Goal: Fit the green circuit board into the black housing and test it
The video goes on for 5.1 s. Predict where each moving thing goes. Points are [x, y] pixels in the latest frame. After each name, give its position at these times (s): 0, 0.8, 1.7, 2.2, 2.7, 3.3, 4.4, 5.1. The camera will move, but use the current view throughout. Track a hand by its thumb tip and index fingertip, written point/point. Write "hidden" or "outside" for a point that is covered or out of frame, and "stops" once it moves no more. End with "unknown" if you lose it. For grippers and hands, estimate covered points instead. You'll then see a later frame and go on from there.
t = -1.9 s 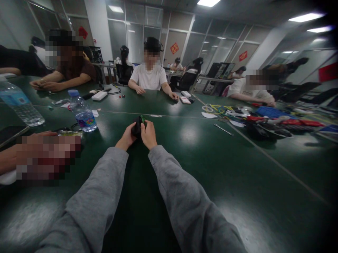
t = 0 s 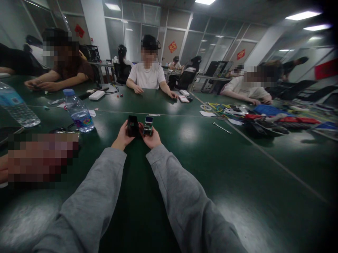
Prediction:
black plastic housing: [133, 126] [133, 126] [138, 128] [138, 129] [139, 129] [144, 129] [149, 125] hidden
green circuit board with small display: [148, 126] [149, 126] [144, 120] [139, 126] [141, 126] [148, 129] hidden [154, 126]
left hand: [129, 121]/[134, 122] [130, 120]/[136, 121] [136, 122]/[143, 122] [135, 123]/[142, 123] [136, 123]/[141, 122] [143, 125]/[142, 121] [148, 123]/[144, 116] unknown
right hand: [151, 125]/[143, 122] [150, 125]/[144, 122] [143, 122]/[148, 114] [146, 120]/[146, 118] [156, 123]/[151, 122] [153, 123]/[149, 121] [152, 124]/[146, 123] [157, 125]/[152, 121]

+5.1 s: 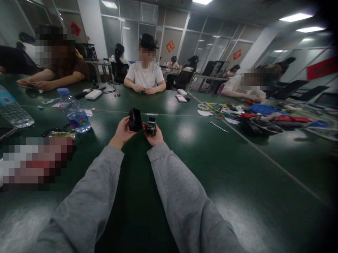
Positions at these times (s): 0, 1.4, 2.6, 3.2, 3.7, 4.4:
green circuit board with small display: [151, 126] [151, 126] [143, 119] [137, 124] [140, 125] [142, 126]
right hand: [155, 124]/[149, 121] [154, 124]/[148, 121] [141, 119]/[145, 116] [141, 119]/[143, 116] [150, 122]/[148, 121] [155, 124]/[149, 122]

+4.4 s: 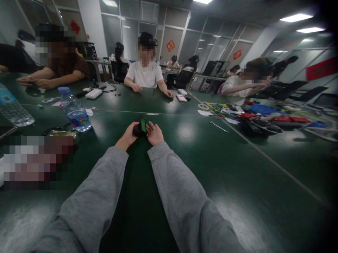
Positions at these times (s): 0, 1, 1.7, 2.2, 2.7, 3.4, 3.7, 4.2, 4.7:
black plastic housing: [138, 129] [149, 125] [144, 122] [137, 125] [135, 126] [136, 127] [136, 128] [136, 129] [133, 130]
green circuit board with small display: [143, 126] hidden [151, 129] [151, 126] [150, 126] [149, 127] [148, 126] [141, 121] [136, 126]
left hand: [139, 123]/[141, 123] [154, 129]/[149, 118] [142, 119]/[138, 112] [134, 121]/[136, 122] [130, 117]/[137, 122] [131, 119]/[142, 124] [131, 118]/[142, 124] [134, 119]/[142, 122] [129, 120]/[138, 121]
right hand: [155, 124]/[150, 122] [153, 124]/[147, 122] [152, 122]/[149, 121] [154, 123]/[148, 120] [153, 123]/[147, 120] [151, 124]/[145, 122] [152, 123]/[149, 120] [138, 122]/[145, 113] [152, 124]/[147, 123]

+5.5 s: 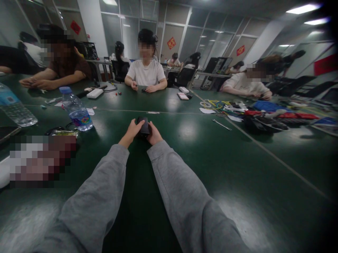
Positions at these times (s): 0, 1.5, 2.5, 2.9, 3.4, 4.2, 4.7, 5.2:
black plastic housing: [143, 126] [142, 116] [137, 126] stops
green circuit board with small display: hidden [151, 125] [150, 125] [151, 126] [145, 118] [140, 124] stops
right hand: [150, 122]/[145, 122] [154, 123]/[149, 119] [153, 122]/[147, 118] [154, 123]/[148, 120] [147, 112]/[149, 111] [143, 116]/[142, 113] [159, 122]/[154, 121] [155, 122]/[150, 121]

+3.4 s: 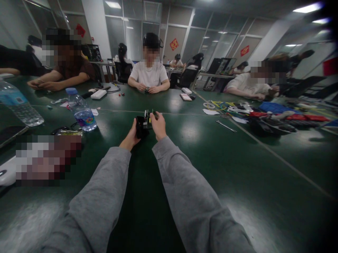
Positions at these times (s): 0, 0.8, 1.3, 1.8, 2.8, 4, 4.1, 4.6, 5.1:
black plastic housing: [140, 128] [140, 129] [140, 128] [141, 129] [155, 128] [155, 125] [155, 123] [143, 123] [140, 126]
green circuit board with small display: [149, 119] [144, 125] [141, 125] [143, 125] hidden hidden hidden [156, 127] [157, 126]
left hand: [136, 118]/[146, 122] [137, 119]/[145, 122] [136, 120]/[143, 121] [138, 120]/[145, 122] [155, 122]/[155, 120] [158, 129]/[154, 119] [157, 128]/[153, 118] [142, 118]/[144, 119] [136, 117]/[143, 123]
right hand: [151, 113]/[153, 112] [147, 117]/[145, 114] [163, 123]/[157, 122] [158, 123]/[153, 122] [158, 125]/[153, 123] [158, 125]/[152, 123] [158, 124]/[152, 123] [159, 125]/[153, 120] [161, 122]/[155, 120]

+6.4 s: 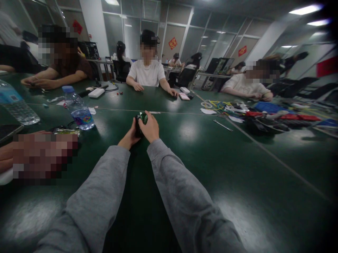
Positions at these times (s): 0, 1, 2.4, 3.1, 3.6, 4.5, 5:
black plastic housing: [139, 127] [140, 128] [151, 123] [151, 114] [134, 123] stops
green circuit board with small display: [143, 119] [143, 125] [153, 132] [155, 128] [155, 125] stops
left hand: [136, 118]/[146, 121] [137, 118]/[146, 121] [155, 127]/[150, 115] [149, 115]/[149, 108] [130, 117]/[137, 118] [132, 118]/[138, 118] [132, 119]/[138, 118]

